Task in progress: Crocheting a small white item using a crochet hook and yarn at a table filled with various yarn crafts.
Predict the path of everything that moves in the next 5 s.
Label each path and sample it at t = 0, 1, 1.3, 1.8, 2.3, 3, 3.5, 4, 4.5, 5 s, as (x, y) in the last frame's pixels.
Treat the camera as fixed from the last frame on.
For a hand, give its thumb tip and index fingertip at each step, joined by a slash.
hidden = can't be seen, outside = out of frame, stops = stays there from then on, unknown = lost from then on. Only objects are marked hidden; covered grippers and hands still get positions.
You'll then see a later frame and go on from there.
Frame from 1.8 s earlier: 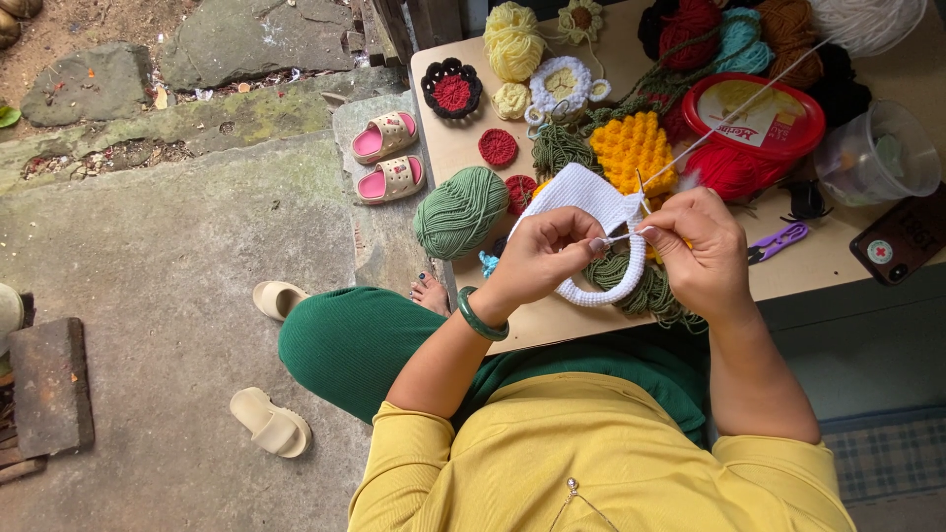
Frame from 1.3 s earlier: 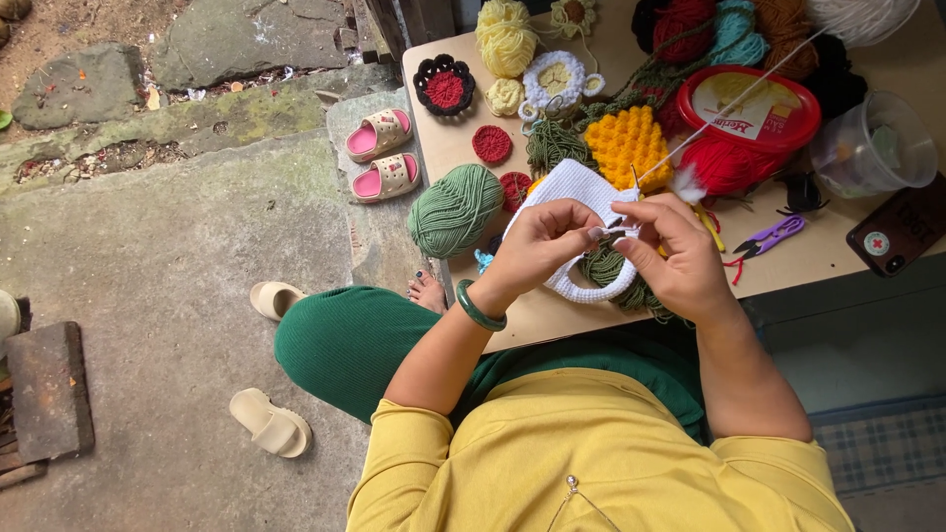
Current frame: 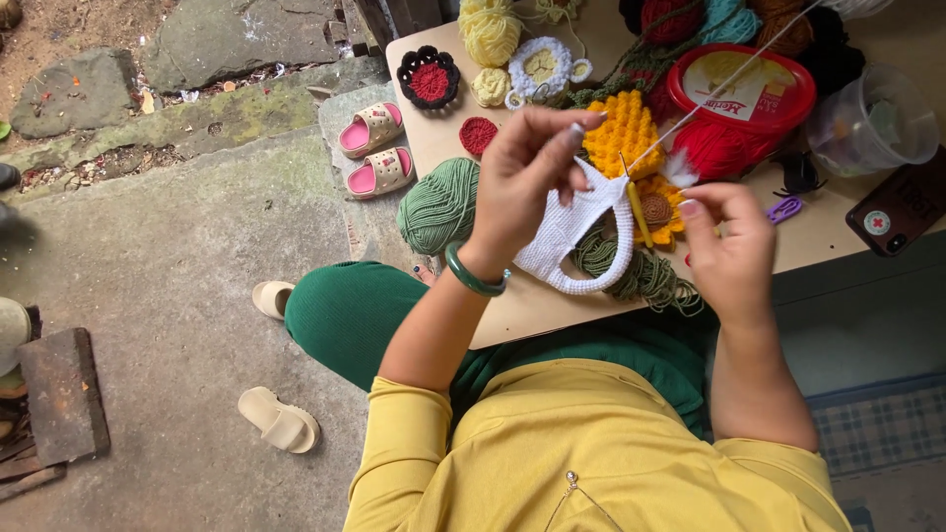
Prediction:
white crocheted bag with handle: (573, 222) (563, 217) (555, 215) (553, 214) (551, 213) (545, 211) (543, 211) (540, 206) (546, 204) (548, 203)
yellow crochet hook: (639, 210) (634, 221) (625, 215) (618, 211) (615, 206) (619, 207) (622, 215) (622, 225) (641, 233) (661, 242)
left hand: (576, 139)/(579, 133) (574, 194)/(589, 190) (611, 223)/(604, 185) (599, 211)/(600, 187) (592, 210)/(589, 181) (588, 217)/(588, 183) (597, 230)/(597, 191) (582, 236)/(594, 213) (591, 245)/(608, 224) (588, 247)/(606, 226)
right hand: (683, 205)/(685, 193) (607, 228)/(627, 200) (607, 223)/(621, 195) (619, 212)/(612, 187) (611, 212)/(605, 184) (623, 204)/(616, 186) (626, 222)/(616, 196) (649, 244)/(612, 224) (675, 253)/(621, 237) (682, 260)/(617, 235)

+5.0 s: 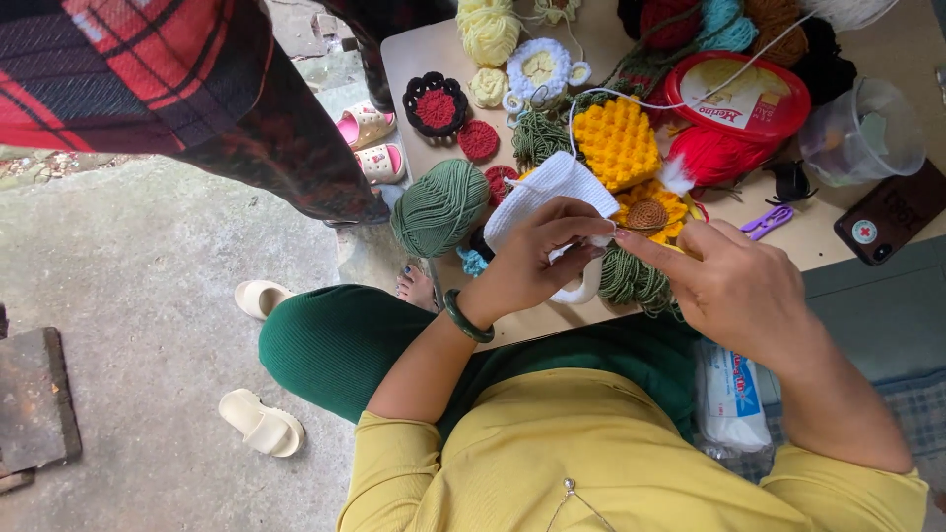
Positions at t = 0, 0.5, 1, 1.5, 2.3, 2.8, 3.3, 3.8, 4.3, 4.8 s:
white crocheted bag with handle: (554, 204) (550, 210) (550, 209) (546, 205) (542, 212) stops
yellow crochet hook: (665, 245) (649, 248) (632, 250) (613, 243) (624, 251) (631, 256) (634, 244) stops
left hand: (594, 250)/(613, 229) (594, 241)/(606, 214) (599, 239)/(606, 209) (595, 239)/(595, 214) (583, 251)/(592, 221) (590, 259)/(600, 234) (605, 247)/(604, 211) (613, 243)/(609, 215) (619, 252)/(613, 215) (604, 246)/(604, 215)
right hand: (685, 264)/(621, 238) (656, 255)/(615, 229) (636, 256)/(617, 225) (620, 248)/(608, 215) (650, 259)/(612, 233) (636, 266)/(604, 227) (644, 254)/(621, 219) (648, 255)/(627, 224) (640, 248)/(626, 220) (643, 245)/(633, 225)

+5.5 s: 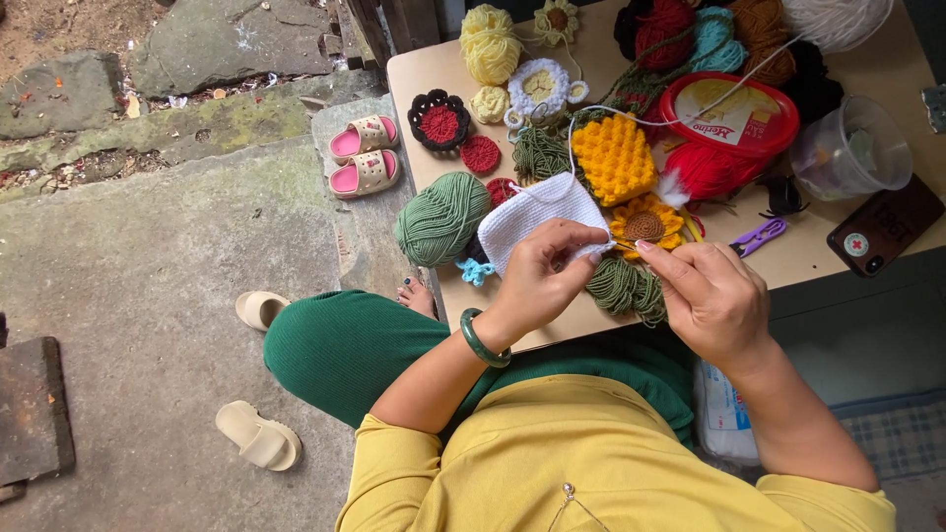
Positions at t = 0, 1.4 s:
yellow crochet hook: (631, 248) (631, 273)
left hand: (594, 258)/(606, 234) (583, 273)/(608, 272)
right hand: (657, 261)/(642, 249) (670, 286)/(645, 272)

